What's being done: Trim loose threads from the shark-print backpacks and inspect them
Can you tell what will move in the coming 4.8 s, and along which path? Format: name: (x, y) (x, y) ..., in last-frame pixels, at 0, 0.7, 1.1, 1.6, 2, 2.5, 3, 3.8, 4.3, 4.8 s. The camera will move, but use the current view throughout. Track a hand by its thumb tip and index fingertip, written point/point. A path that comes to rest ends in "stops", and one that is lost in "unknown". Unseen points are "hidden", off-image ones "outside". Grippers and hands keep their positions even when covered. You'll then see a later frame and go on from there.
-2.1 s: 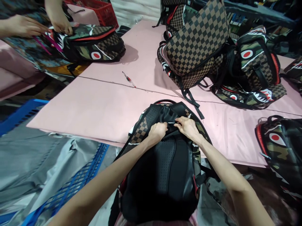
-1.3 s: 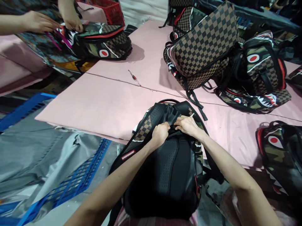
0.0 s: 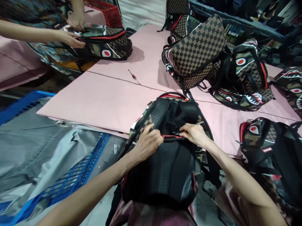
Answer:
checkered camo shark-print backpack: (163, 151) (170, 159) (171, 164) (170, 167) (169, 164) (161, 160) (161, 163) (158, 167) (158, 164) (156, 166)
small black thread snips: (176, 134) (186, 174) (186, 182) (182, 176) (182, 165) hidden hidden hidden (175, 149) (193, 137)
left hand: (161, 139)/(162, 141) (172, 204)/(176, 200) (171, 213)/(178, 210) (170, 203)/(175, 203) (175, 182)/(172, 182) (165, 146)/(162, 149) (155, 143)/(154, 144) (154, 159)/(154, 160) (159, 203)/(145, 195) (159, 168)/(153, 167)
right hand: (180, 134)/(180, 131) (197, 174)/(192, 169) (193, 183)/(188, 177) (188, 177)/(184, 173) (187, 166)/(185, 163) (175, 150)/(175, 150) (174, 149)/(174, 150) (173, 146)/(173, 146) (171, 154)/(170, 154) (182, 158)/(183, 166)

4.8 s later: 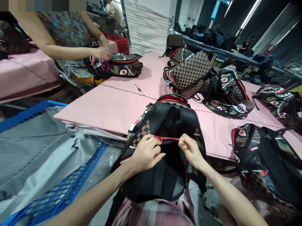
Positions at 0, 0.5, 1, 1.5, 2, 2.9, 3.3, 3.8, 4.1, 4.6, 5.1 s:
checkered camo shark-print backpack: (161, 149) (164, 141) (168, 130) (167, 121) (165, 126) (165, 135) (166, 136) (166, 138) (166, 138) (173, 135) (169, 136)
small black thread snips: (189, 131) (201, 124) (211, 117) (200, 115) (199, 116) (170, 145) (170, 148) (168, 155) (169, 155) stops
left hand: (163, 152)/(159, 152) (170, 126)/(171, 118) (153, 117)/(154, 110) (153, 94)/(155, 96) (165, 116)/(167, 115) (147, 127)/(143, 121) (158, 130)/(153, 128) (178, 128)/(179, 127) (186, 129)/(185, 131) (192, 118)/(188, 122) (185, 113)/(182, 116)
right hand: (182, 142)/(182, 148) (204, 135)/(202, 131) (204, 116)/(201, 114) (194, 117)/(195, 117) (193, 116)/(193, 116) (166, 146)/(172, 131) (171, 152)/(174, 136) (173, 156)/(173, 140) (172, 155)/(171, 141) (173, 155)/(170, 145) (173, 156)/(169, 146)

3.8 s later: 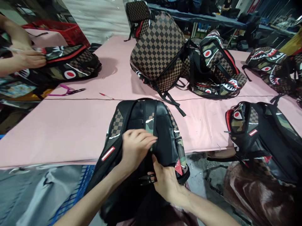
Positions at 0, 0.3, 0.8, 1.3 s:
checkered camo shark-print backpack: (139, 160) (142, 156) (149, 152) (146, 152)
left hand: (154, 140)/(155, 138) (170, 132)/(169, 134) (171, 121)/(168, 125) (165, 112)/(163, 116)
right hand: (156, 177)/(152, 156) (154, 176)/(151, 157) (155, 176)/(149, 164) (156, 177)/(149, 164)

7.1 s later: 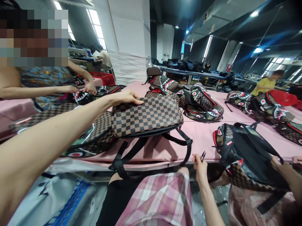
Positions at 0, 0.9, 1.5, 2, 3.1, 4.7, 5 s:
checkered camo shark-print backpack: (147, 117) (141, 136) (146, 148) (145, 168) (148, 164) (143, 159) (145, 160)
small black thread snips: (203, 156) (187, 131) hidden hidden (188, 148) hidden hidden
left hand: (147, 104)/(141, 106) (133, 125)/(131, 125) (130, 166)/(133, 160) unknown
right hand: (197, 154)/(193, 155) (180, 128)/(177, 127) (174, 158)/(173, 160) (177, 179)/(176, 169) (186, 149)/(188, 147) (164, 155)/(164, 153) (164, 197)/(164, 181)

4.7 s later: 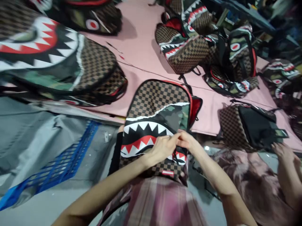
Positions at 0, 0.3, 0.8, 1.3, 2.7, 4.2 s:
checkered camo shark-print backpack: (157, 129) (159, 129) (161, 131) (160, 129) (168, 136) (160, 138)
small black thread snips: hidden hidden hidden hidden (222, 109) (185, 114)
left hand: (174, 143)/(181, 136) (178, 136)/(182, 130) (176, 176)/(185, 178) (177, 172)/(184, 174) unknown
right hand: (181, 129)/(181, 126) (177, 168)/(178, 153) (188, 113)/(187, 118) (183, 141)/(179, 139) (207, 109)/(207, 104) (184, 116)/(180, 115)

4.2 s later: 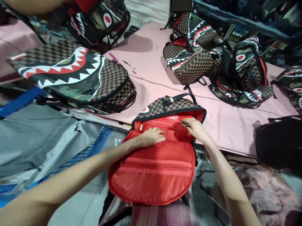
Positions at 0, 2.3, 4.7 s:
checkered camo shark-print backpack: (158, 148) (180, 157) (174, 153)
small black thread snips: (185, 124) (209, 151) (220, 152)
right hand: (184, 126)/(180, 125) (214, 154)/(211, 131) (213, 148)/(210, 147)

